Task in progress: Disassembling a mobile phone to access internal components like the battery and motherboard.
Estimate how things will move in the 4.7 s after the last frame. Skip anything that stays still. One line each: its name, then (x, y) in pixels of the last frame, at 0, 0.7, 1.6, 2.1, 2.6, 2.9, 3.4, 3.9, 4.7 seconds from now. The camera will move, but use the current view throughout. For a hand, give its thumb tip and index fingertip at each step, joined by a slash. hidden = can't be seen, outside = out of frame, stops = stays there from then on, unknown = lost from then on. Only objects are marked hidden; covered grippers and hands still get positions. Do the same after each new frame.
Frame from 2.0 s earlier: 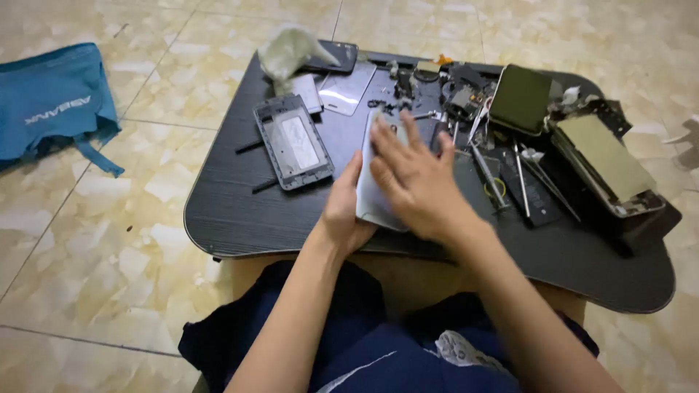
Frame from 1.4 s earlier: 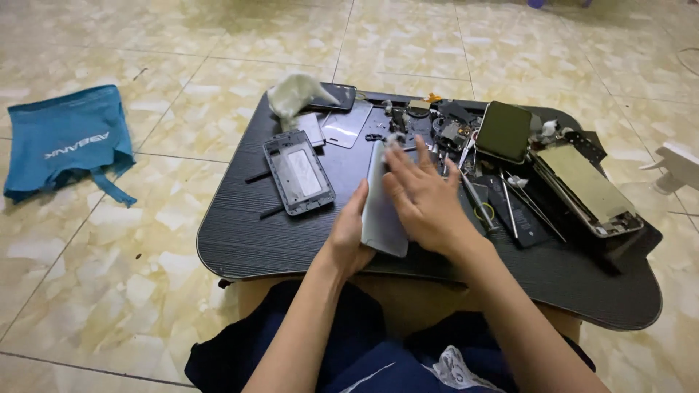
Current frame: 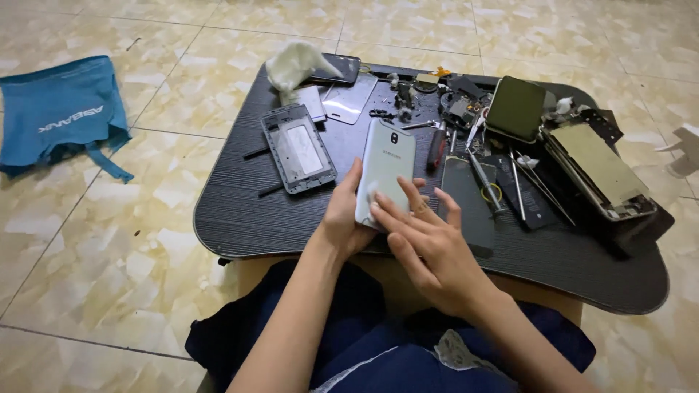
small white cotton wad: (374, 196) (383, 196) (396, 179) (402, 166) (400, 160) (402, 155) (412, 144) (382, 159) (370, 134)
left hand: (356, 150)/(410, 163) (363, 158)/(412, 165) (359, 157)/(405, 159) (351, 157)/(392, 156) (347, 153)/(390, 150) (346, 152)/(388, 149) (361, 149)/(401, 153) stops
right hand: (388, 241)/(370, 210) (404, 237)/(380, 213) (394, 233)/(391, 189) (389, 215)/(395, 179) (379, 201)/(392, 173) (378, 191)/(393, 170) (385, 174)/(403, 156) (375, 200)/(373, 171) (363, 187)/(364, 153)

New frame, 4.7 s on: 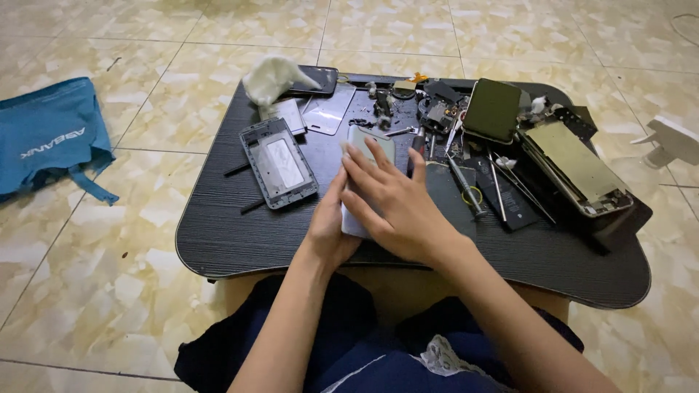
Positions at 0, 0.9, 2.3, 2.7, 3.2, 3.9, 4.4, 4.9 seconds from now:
light blue phone back cover: (368, 182) (365, 184) (354, 179) (357, 176) (357, 182) stops
small white cotton wad: (345, 146) (353, 155) (351, 154) (345, 209) (362, 165) (356, 142) (360, 137) (353, 132)
left hand: (343, 156)/(378, 161) (338, 158)/(374, 161) (327, 165)/(363, 153) (323, 166)/(371, 155) (326, 165)/(364, 158) (323, 161)/(363, 158) (325, 159)/(366, 163) (327, 159)/(369, 162)
right hand: (341, 199)/(342, 165) (359, 198)/(349, 165) (353, 188)/(346, 162) (359, 231)/(341, 198) (361, 192)/(358, 174) (356, 168)/(352, 150) (359, 165)/(356, 146) (348, 177)/(351, 142)

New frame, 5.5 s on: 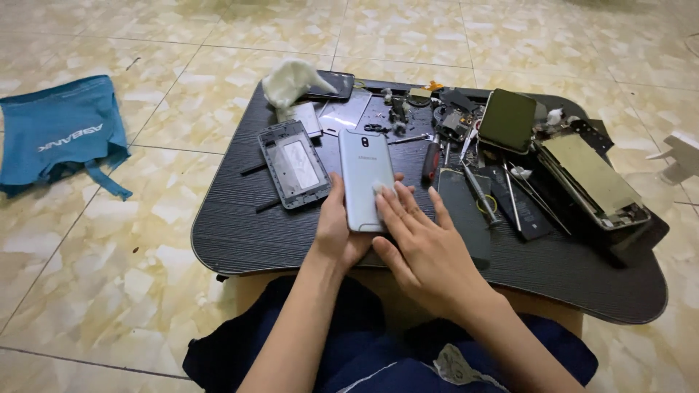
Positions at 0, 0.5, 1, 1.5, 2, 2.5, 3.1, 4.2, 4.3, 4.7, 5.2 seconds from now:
light blue phone back cover: (368, 181) (360, 178) (366, 179) (391, 184) (403, 179) (393, 192) (390, 200) (380, 201) stops
small white cotton wad: (380, 189) (384, 206) (387, 170) (416, 126) (466, 166) (411, 189) (408, 201) (394, 197) (393, 194) (371, 211) (370, 217)
left hand: (331, 171)/(388, 165) (322, 170)/(373, 152) (334, 171)/(377, 158) (359, 160)/(410, 170) (419, 204)/(381, 150) (409, 224)/(377, 161) (397, 229)/(366, 170) (376, 230)/(347, 187) (372, 233)/(347, 188) stops
right hand: (377, 244)/(376, 197) (382, 262)/(381, 213) (374, 222)/(386, 175) (423, 133)/(416, 117) (485, 160)/(487, 154) (407, 186)/(417, 172) (426, 188)/(427, 182) (392, 210)/(403, 178) (393, 205)/(403, 174) (378, 218)/(381, 190) (382, 218)/(381, 186)

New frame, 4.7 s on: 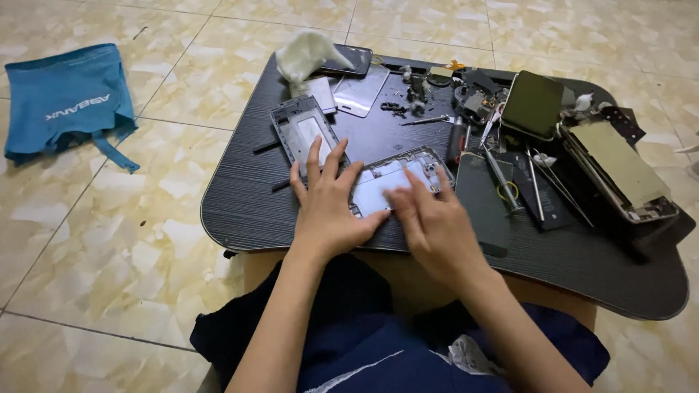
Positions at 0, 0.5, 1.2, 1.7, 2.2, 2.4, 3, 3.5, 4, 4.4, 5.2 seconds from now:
small white cotton wad: (388, 194) (387, 201) (398, 176) (417, 160) (408, 168) (397, 177) (398, 188) (380, 201) (380, 200) (369, 208) (389, 205)
right hand: (396, 201)/(399, 172) (400, 202)/(399, 169) (395, 190)/(387, 177) (410, 172)/(420, 152) (394, 185)/(398, 169) (393, 192)/(395, 172) (404, 185)/(396, 171) (395, 191)/(381, 176) (390, 188)/(373, 181) (383, 193)/(366, 183) (400, 182)/(391, 166)

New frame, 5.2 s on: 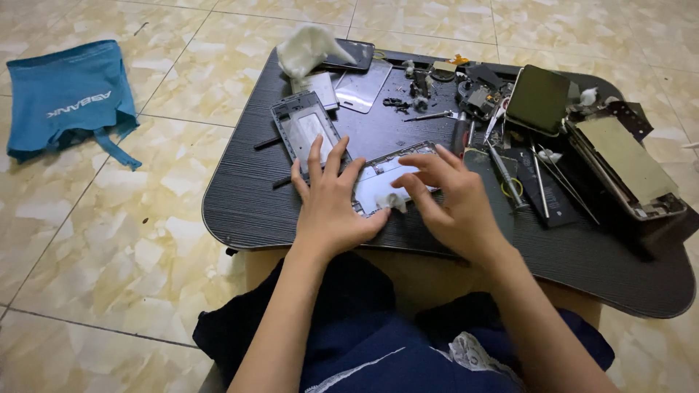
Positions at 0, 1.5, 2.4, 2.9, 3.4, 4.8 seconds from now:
small white cotton wad: (392, 202) (372, 206) (395, 197) (420, 156) (421, 151) (419, 177)
right hand: (403, 179)/(394, 162) (377, 208)/(368, 197) (394, 196)/(395, 176) (403, 173)/(423, 149) (418, 160)/(430, 136) (404, 183)/(404, 175)

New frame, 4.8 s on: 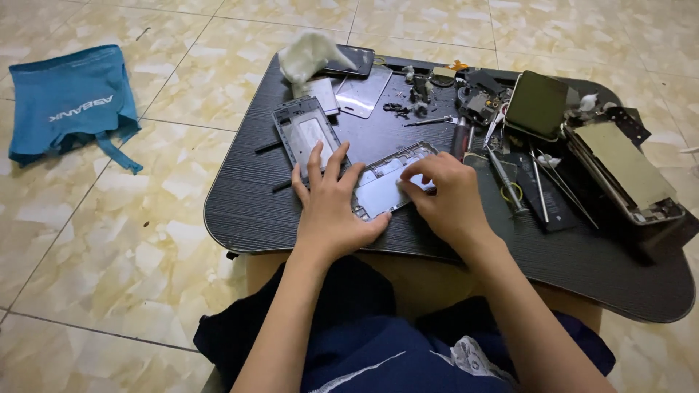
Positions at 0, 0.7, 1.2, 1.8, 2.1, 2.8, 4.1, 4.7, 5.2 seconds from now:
small white cotton wad: (419, 181) (383, 181) hidden hidden hidden (437, 171) (457, 172) (450, 164) (437, 174)
phone chassis with battery and motherboard: (309, 139) (309, 139) (309, 139) (309, 139) (309, 139) (309, 139) (312, 129) (402, 156) (402, 167)
left hand: (389, 220)/(365, 171) (381, 221)/(366, 172) (380, 220)/(366, 173) (389, 219)/(363, 172) (392, 219)/(364, 172) (394, 217)/(363, 172) (338, 129)/(281, 135) (363, 139)/(410, 138) (371, 153)/(407, 145)
right hand: (404, 187)/(404, 179) (381, 180)/(385, 179) (364, 185)/(361, 188) (377, 201)/(380, 197) (424, 184)/(424, 183) (434, 171)/(437, 169) (466, 164)/(459, 161) (451, 165)/(455, 154) (430, 177)/(436, 168)

